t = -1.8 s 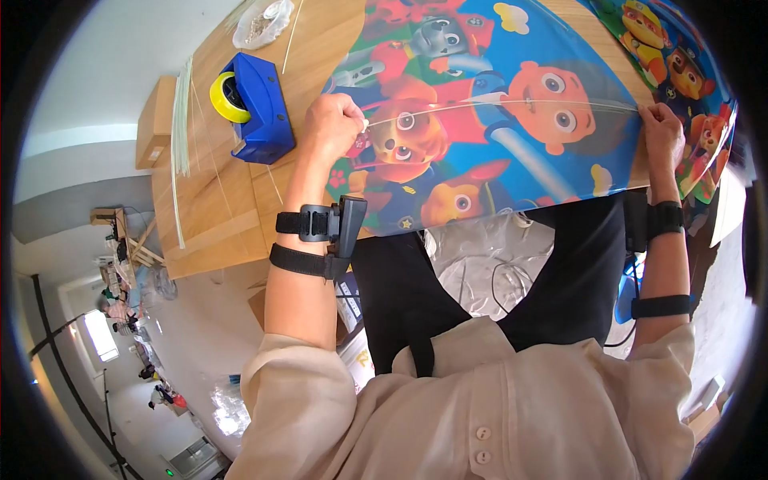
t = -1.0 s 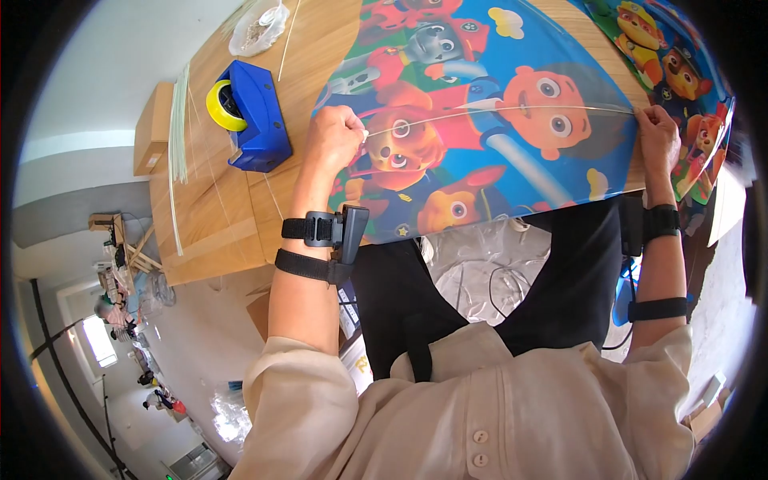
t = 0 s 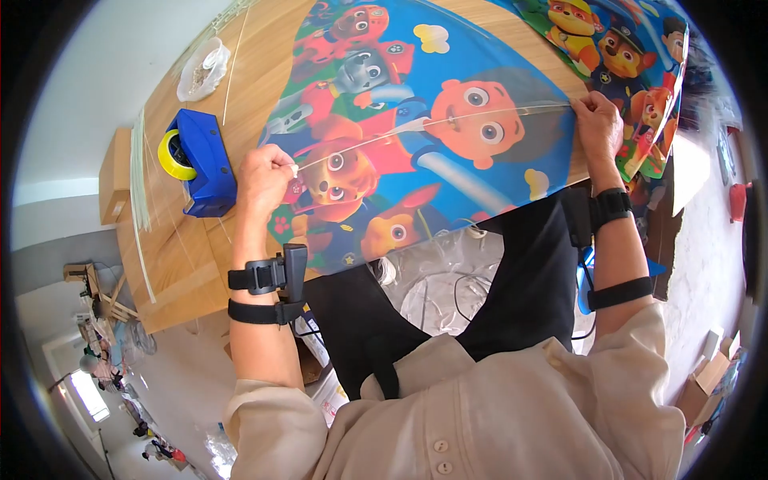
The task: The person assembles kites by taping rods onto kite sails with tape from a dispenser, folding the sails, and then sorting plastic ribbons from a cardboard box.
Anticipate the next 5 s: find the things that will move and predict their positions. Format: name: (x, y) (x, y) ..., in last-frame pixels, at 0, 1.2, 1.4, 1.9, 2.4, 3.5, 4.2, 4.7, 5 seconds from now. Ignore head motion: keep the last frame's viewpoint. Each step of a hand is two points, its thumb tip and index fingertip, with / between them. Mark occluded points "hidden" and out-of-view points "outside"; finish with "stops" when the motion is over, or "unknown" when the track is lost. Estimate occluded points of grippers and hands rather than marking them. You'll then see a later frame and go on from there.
left hand: (291, 169)/(291, 169) (298, 179)/(300, 178) (298, 179)/(299, 178) (297, 177)/(299, 177) (294, 169)/(294, 170) (301, 172)/(298, 173) (301, 179)/(284, 167) (447, 175)/(417, 125) (404, 184)/(376, 139)
right hand: (576, 101)/(582, 106) (584, 104)/(591, 106) (590, 101)/(594, 101) (465, 155)/(459, 121) (454, 158)/(453, 117) (453, 156)/(454, 116) (454, 157)/(453, 115) (459, 153)/(457, 115) (466, 149)/(456, 117)

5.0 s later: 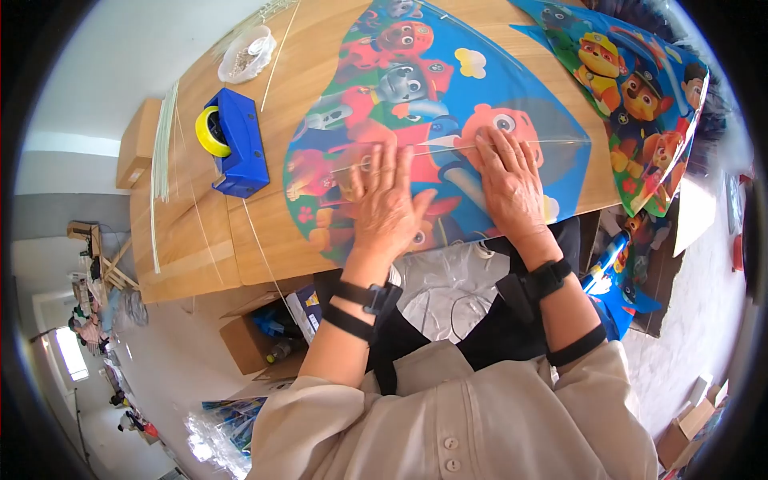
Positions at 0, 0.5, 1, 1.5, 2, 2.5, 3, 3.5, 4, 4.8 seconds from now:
left hand: (430, 193)/(411, 148) (253, 217)/(246, 209) (214, 176)/(215, 177) (211, 187)/(209, 192) (259, 194)/(261, 197) (326, 170)/(322, 169) (336, 171)/(324, 166) (344, 180)/(321, 157) (336, 199)/(306, 168) (340, 201)/(303, 170)
right hand: (490, 169)/(485, 139) (479, 177)/(485, 136) (446, 192)/(449, 158) (445, 190)/(449, 162) (449, 189)/(451, 161) (454, 190)/(455, 162) (452, 189)/(454, 161) (455, 192)/(462, 161) (489, 184)/(511, 141) (588, 221)/(582, 217)

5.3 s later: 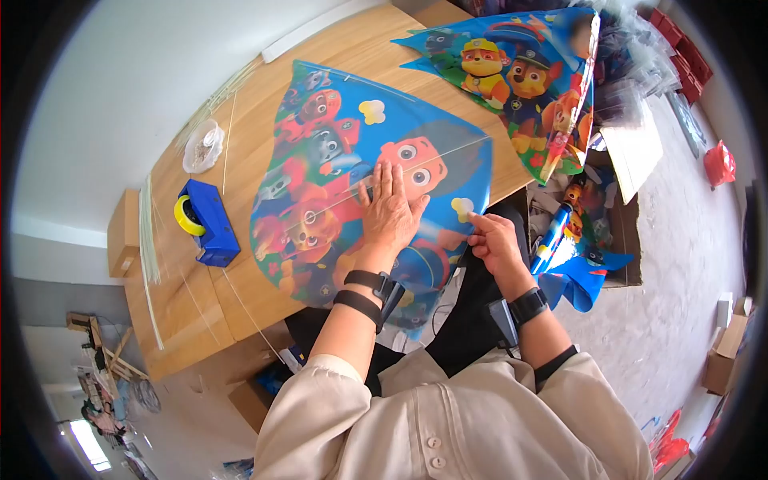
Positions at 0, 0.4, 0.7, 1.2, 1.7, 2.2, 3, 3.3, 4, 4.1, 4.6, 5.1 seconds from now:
blue cartoon-print kite sail: (362, 196) (370, 191) (376, 193) (379, 219) (391, 240) (390, 232) (385, 224) (385, 226) (369, 224) (374, 219) (374, 214) (364, 211)
left hand: (422, 196)/(395, 163) (415, 171)/(403, 143) (428, 186)/(436, 164) (496, 154)/(508, 109) (537, 223)/(533, 218) (518, 196)/(512, 190) (514, 195)/(504, 191) (514, 198)/(503, 192) (475, 146)/(474, 115) (477, 163)/(473, 129) (382, 249)/(394, 207) (353, 157)/(364, 144)
right hand: (472, 212)/(477, 221) (478, 193)/(483, 191) (471, 205)/(472, 192) (459, 308)/(456, 290) (465, 330)/(447, 301) (556, 199)/(543, 188) (547, 189)/(548, 181) (525, 193)/(530, 185) (454, 250)/(458, 259) (454, 232)/(454, 247) (479, 247)/(460, 246) (519, 173)/(514, 176)

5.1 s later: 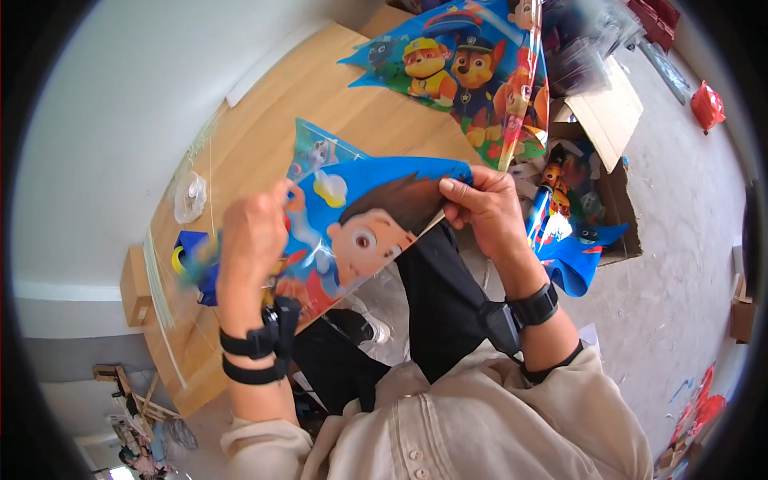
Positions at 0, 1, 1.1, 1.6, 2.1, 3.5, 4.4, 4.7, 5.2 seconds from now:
blue cartoon-print kite sail: (330, 238) (298, 285) (300, 284) (301, 283) (300, 284) (322, 265) (327, 267) (326, 267) (320, 269)
left hand: (284, 202)/(294, 187) (185, 298)/(188, 299) (194, 296)/(195, 297) (193, 298)/(193, 302) (205, 302)/(207, 304) (412, 201)/(416, 199) (412, 216)/(405, 215) (408, 213)/(405, 210) (412, 225)/(401, 205)
right hand: (447, 178)/(443, 182) (416, 210)/(420, 218) (413, 209)/(417, 217) (410, 210)/(416, 219) (409, 211)/(420, 218) (426, 212)/(416, 214) (418, 220)/(421, 223) (419, 218)/(421, 204) (410, 212)/(415, 219)

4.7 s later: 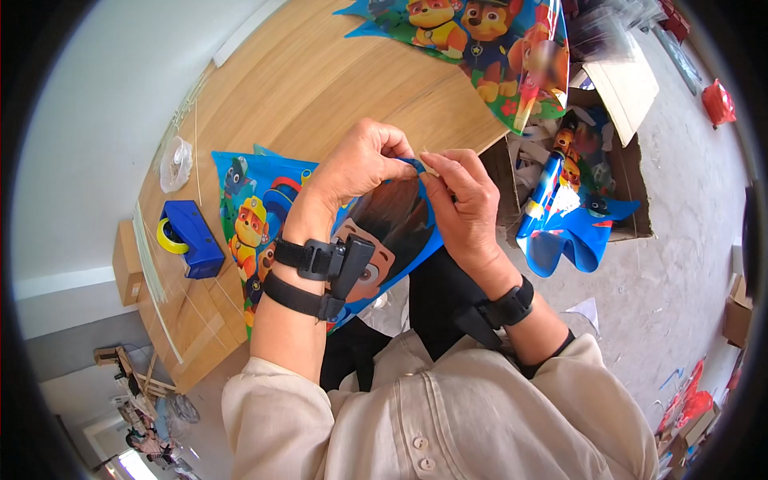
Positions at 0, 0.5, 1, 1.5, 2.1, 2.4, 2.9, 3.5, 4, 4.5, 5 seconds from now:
blue cartoon-print kite sail: (318, 234) (308, 235) (316, 220) (294, 189) (336, 211) (324, 210) (242, 217) (318, 136) outside (279, 141) (326, 171)
left hand: (414, 171)/(411, 168) (418, 185)/(406, 161) (353, 248)/(337, 201) (319, 276)/(320, 276) (269, 228)/(245, 219) (252, 219)/(239, 215) (327, 316)/(306, 284) (277, 197)/(250, 183) (255, 252)/(282, 132) (255, 243)/(257, 228) (239, 246)/(232, 238)
right hand: (427, 177)/(430, 161) (416, 169)/(422, 178) (495, 126)/(501, 144) (440, 157)/(437, 162) (404, 195)/(441, 169) (421, 196)/(424, 146) (292, 221)/(301, 203) (468, 134)/(451, 102) (277, 125)/(267, 87) (301, 265)/(291, 235) (408, 66)/(439, 50)

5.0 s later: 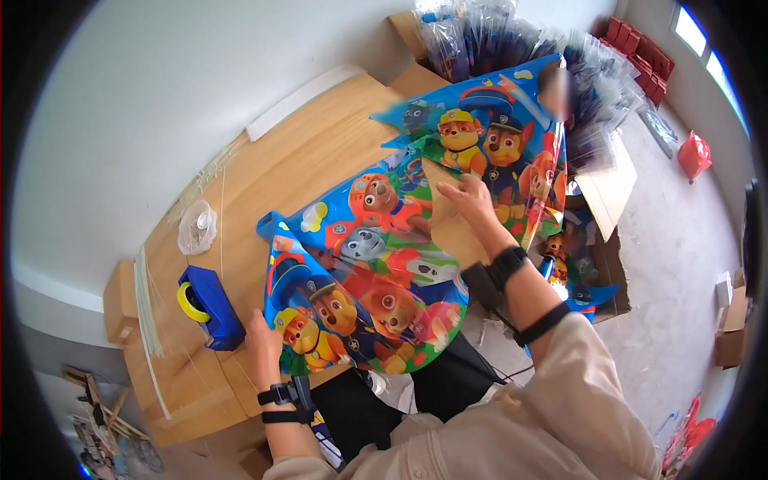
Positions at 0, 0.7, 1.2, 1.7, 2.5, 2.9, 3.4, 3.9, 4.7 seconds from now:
blue cartoon-print kite sail: (366, 276) (398, 219) (381, 234) (331, 295) (331, 295) (331, 295) (331, 295) (331, 295) hidden
blue cartoon-print kite sail: (504, 144) (504, 144) (531, 115) (385, 247) (308, 345) (307, 336) (303, 330) (312, 275) (383, 256)
left hand: (270, 328)/(263, 320) (257, 302)/(252, 294) (267, 290)/(254, 270) (305, 273)/(294, 228) (285, 339)/(301, 323) (282, 332)/(294, 312) (279, 320)/(287, 300) (250, 302)/(249, 287) (255, 249)/(256, 244)
right hand: (441, 190)/(464, 174) (532, 104)/(537, 103) (574, 95)/(577, 105) (401, 381)/(410, 373) (390, 403)/(396, 388) (356, 351)/(353, 339) (347, 345)/(358, 337) (383, 259)/(404, 256) (507, 107)/(521, 90)

